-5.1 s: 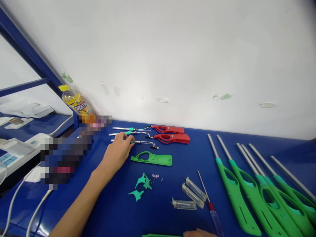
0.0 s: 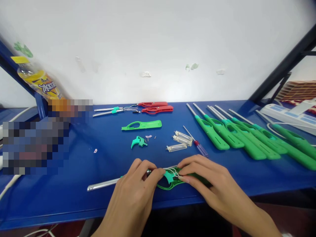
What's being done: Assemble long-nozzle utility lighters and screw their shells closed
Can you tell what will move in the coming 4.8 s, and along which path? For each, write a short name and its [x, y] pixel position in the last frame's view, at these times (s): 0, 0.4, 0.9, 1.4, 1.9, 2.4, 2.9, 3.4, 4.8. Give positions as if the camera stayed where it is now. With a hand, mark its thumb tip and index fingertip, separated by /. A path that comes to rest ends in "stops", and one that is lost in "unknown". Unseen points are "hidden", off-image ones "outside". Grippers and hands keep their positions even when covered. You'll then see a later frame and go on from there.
metal nozzle with teal collar and wires: [118, 180] [117, 180] [119, 178] [120, 177] [124, 177] [123, 177] [124, 176] stops
left hand: [149, 175]/[164, 171] [147, 174]/[165, 169] [148, 173]/[166, 169] [146, 173]/[167, 169] [166, 181]/[169, 174] [165, 181]/[168, 177] [163, 181]/[169, 175] [165, 180]/[167, 175] [159, 179]/[163, 172]
right hand: [183, 176]/[180, 180] [185, 175]/[181, 178] [185, 174]/[180, 177] [187, 174]/[181, 176] [185, 178]/[181, 181] [184, 181]/[178, 184] [182, 181]/[179, 182] [183, 180]/[178, 180] [176, 177]/[177, 182]

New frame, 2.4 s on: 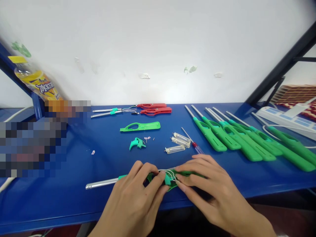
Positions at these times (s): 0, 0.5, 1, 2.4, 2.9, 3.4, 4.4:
left hand: [163, 183]/[167, 179] [161, 182]/[167, 176] [163, 181]/[165, 177] [157, 181]/[161, 174] [161, 181]/[162, 176] [158, 181]/[161, 174] [102, 155]/[95, 149]
right hand: [182, 182]/[176, 185] [180, 182]/[177, 183] [181, 181]/[176, 182] [174, 178]/[175, 184] unknown

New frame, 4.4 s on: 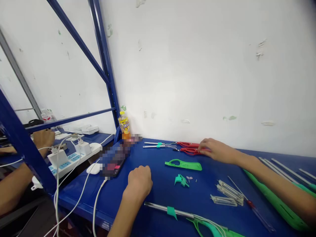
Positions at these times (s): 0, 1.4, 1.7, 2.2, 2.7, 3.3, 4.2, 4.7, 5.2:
clear fuel tank: [230, 194] [230, 194] [231, 191] [220, 180] [210, 168] [202, 167] [203, 170] [201, 171] [204, 176]
left hand: [154, 180]/[149, 173] [152, 171]/[151, 177] [163, 176]/[163, 185] [178, 170]/[180, 177] [183, 167]/[188, 169] [189, 162]/[189, 161] [196, 168]/[196, 166] [196, 167]/[195, 161] [194, 172]/[202, 166]
right hand: [200, 150]/[199, 152] [237, 183]/[230, 181] [227, 194]/[221, 184] [216, 181]/[210, 177] [202, 168]/[192, 161] [204, 179]/[189, 163] [203, 180]/[187, 164] [200, 181]/[191, 167] [205, 186]/[181, 159]

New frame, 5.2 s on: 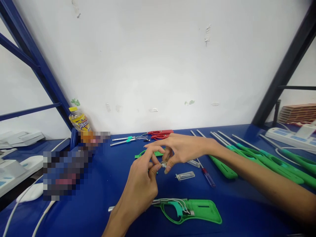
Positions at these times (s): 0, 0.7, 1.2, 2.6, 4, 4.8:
metal nozzle with teal collar and wires: [154, 202] [154, 202] [156, 201] [154, 201] [140, 200] [141, 200]
clear fuel tank: [165, 163] [191, 151] [203, 203] [202, 205] [201, 205] [195, 205]
small white valve lever: [162, 165] [187, 152] [197, 202] [195, 204] [194, 204] [190, 205]
left hand: [157, 162]/[163, 154] [156, 174]/[161, 170] [151, 197]/[160, 200] [152, 199]/[156, 209] [172, 214]/[184, 204] [172, 214]/[181, 205]
right hand: [166, 173]/[144, 152] [189, 158]/[194, 164] [190, 201]/[184, 196] [197, 202]/[187, 207] [195, 199]/[183, 198] [191, 196]/[178, 196]

